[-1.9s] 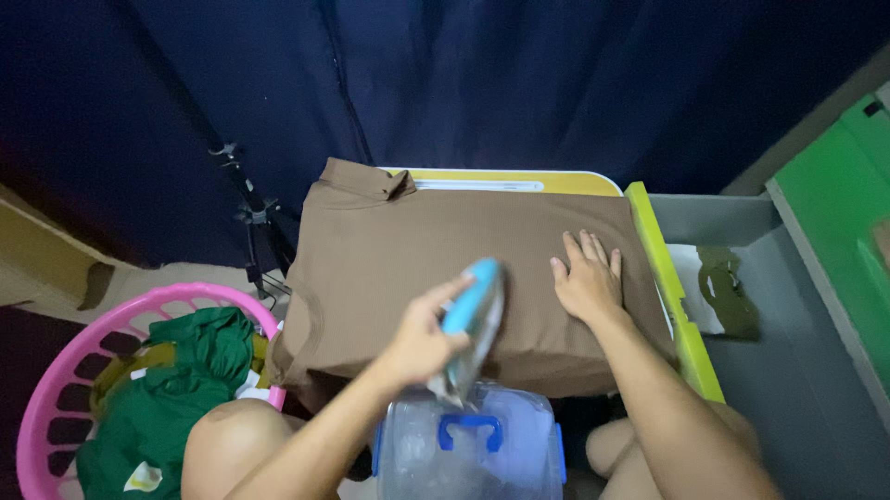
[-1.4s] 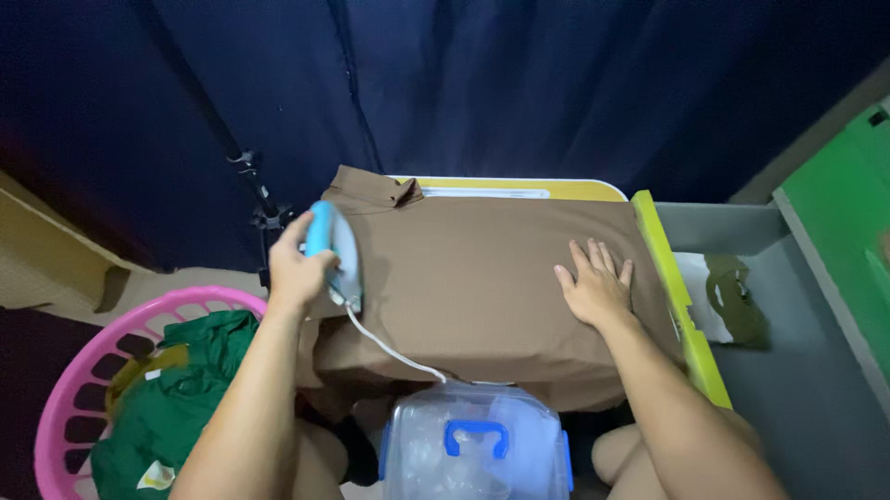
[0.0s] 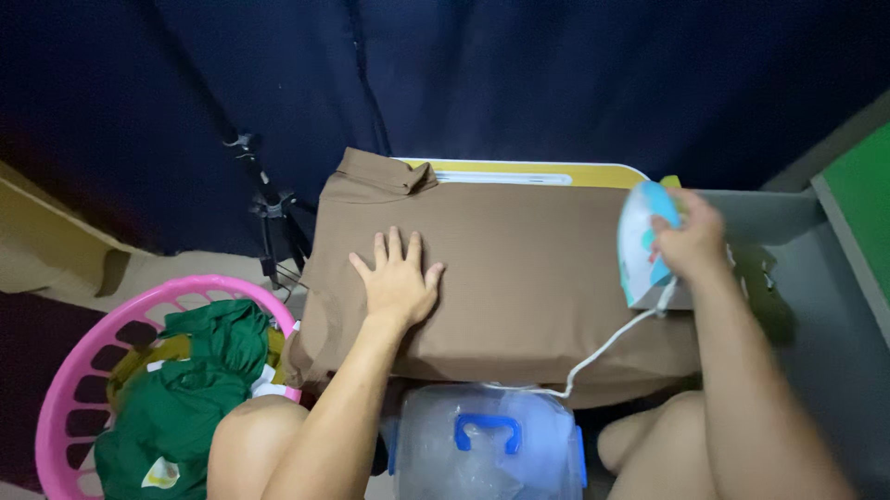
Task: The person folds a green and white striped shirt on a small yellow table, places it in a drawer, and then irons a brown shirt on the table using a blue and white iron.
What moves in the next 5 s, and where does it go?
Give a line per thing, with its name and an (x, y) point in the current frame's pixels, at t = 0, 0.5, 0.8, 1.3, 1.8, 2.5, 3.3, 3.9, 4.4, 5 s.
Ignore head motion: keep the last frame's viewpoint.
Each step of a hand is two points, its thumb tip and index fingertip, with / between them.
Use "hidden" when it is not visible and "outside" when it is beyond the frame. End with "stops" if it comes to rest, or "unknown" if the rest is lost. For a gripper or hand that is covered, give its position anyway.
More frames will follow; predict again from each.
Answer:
blue and white iron: (648, 244) (573, 316) (693, 268) (506, 318) (679, 252) (695, 262) (609, 252) (551, 385) (488, 436) (486, 452)
left hand: (439, 266)/(414, 232) (439, 264)/(418, 229) (438, 263)/(417, 230) (420, 253)/(407, 224) (426, 253)/(407, 223) (455, 260)/(441, 229) (410, 252)/(388, 219) (427, 280)/(406, 246) (402, 306)/(383, 271) (405, 305)/(385, 268)
right hand: (650, 221)/(660, 191) (585, 306)/(577, 265) (703, 256)/(711, 227) (523, 306)/(508, 265) (681, 237)/(691, 203) (709, 245)/(722, 216) (616, 230)/(620, 203) (582, 389)/(572, 341) (486, 437)/(501, 405) (584, 300)/(604, 271)

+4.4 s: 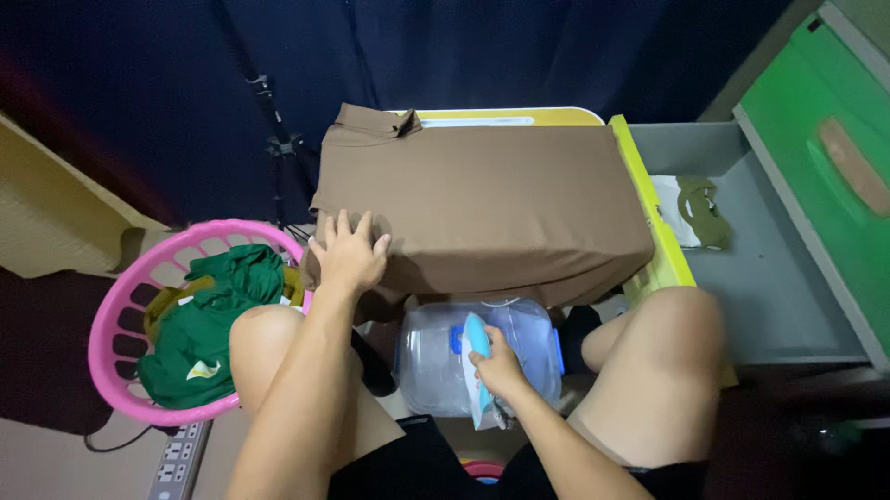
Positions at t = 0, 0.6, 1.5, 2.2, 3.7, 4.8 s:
blue and white iron: (477, 367) (477, 381) (477, 381) (477, 381) (462, 250) (440, 194)
brown shirt: (478, 208) (478, 208) (470, 191) (469, 186) (463, 170) (463, 170)
left hand: (386, 240)/(367, 213) (390, 240)/(370, 212) (394, 140)/(373, 117) (382, 236)/(366, 199) (392, 223)/(376, 190) (374, 207)/(362, 181)
right hand: (472, 357)/(484, 331) (546, 226)/(562, 200) (542, 132)/(556, 112) (572, 208)/(580, 182) (463, 237)/(466, 203) (434, 169)/(434, 141)

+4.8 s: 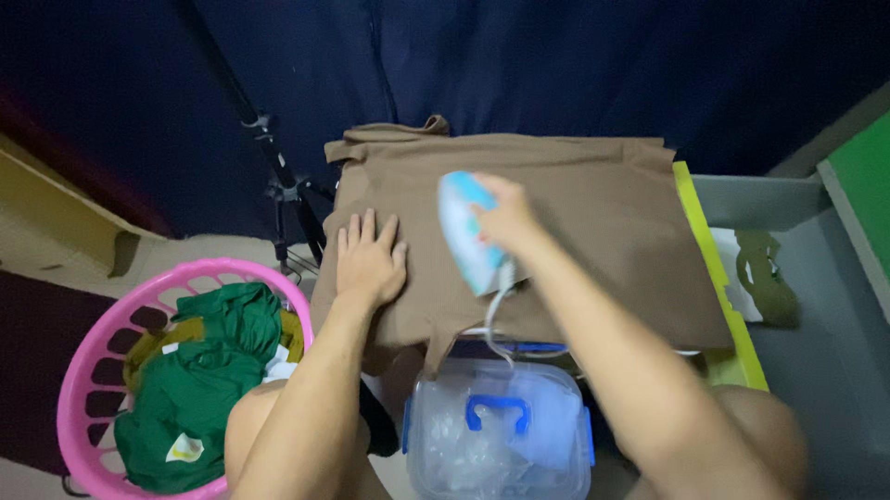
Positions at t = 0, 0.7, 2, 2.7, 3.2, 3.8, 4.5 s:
blue and white iron: (473, 231) (607, 241) (447, 308) (702, 228) (507, 294) (651, 254) (563, 254)
left hand: (401, 243)/(389, 213) (402, 245)/(383, 214) (386, 211)/(381, 196) (403, 230)/(382, 200) (440, 251)/(422, 217) (437, 258)/(418, 221) (597, 282)/(577, 219)
right hand: (471, 208)/(473, 176) (612, 236)/(625, 195) (446, 296)/(431, 258) (716, 207)/(724, 183) (519, 288)/(515, 245) (663, 232)/(678, 203) (611, 247)/(621, 217)

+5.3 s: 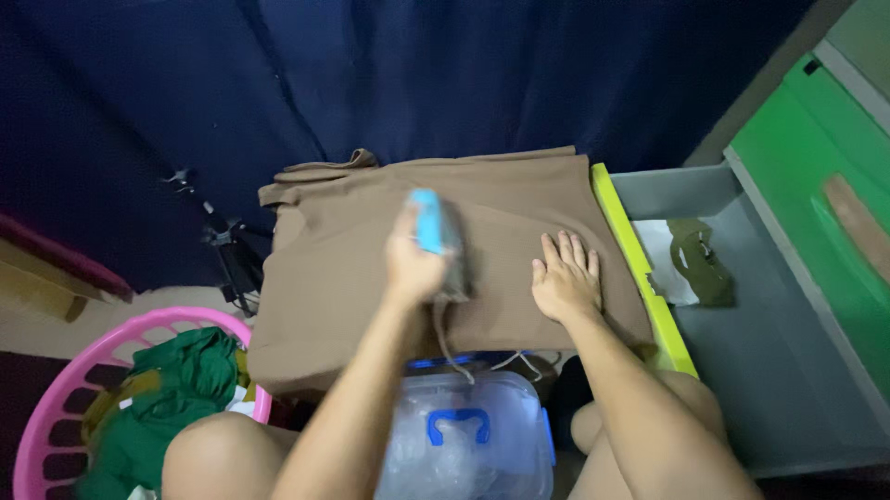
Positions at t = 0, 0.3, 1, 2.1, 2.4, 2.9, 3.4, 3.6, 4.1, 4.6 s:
blue and white iron: (434, 242) (480, 268) (458, 247) (487, 407) (497, 469) (471, 440) (456, 466) stops
left hand: (448, 244)/(428, 204) (487, 283)/(477, 228) (465, 257)/(448, 205) (486, 427)/(478, 347) (513, 478)/(496, 414) (478, 444)/(460, 404) (417, 283)/(391, 235) (420, 267)/(392, 220) (431, 260)/(398, 213) (428, 259)/(395, 212)
right hand: (537, 263)/(549, 236) (538, 262)/(550, 234) (539, 263)/(551, 234) (556, 277)/(567, 245) (565, 298)/(576, 264) (549, 310)/(559, 279) (504, 264)/(518, 224) (493, 247)/(508, 209) (482, 250)/(497, 210) (481, 251)/(496, 212)

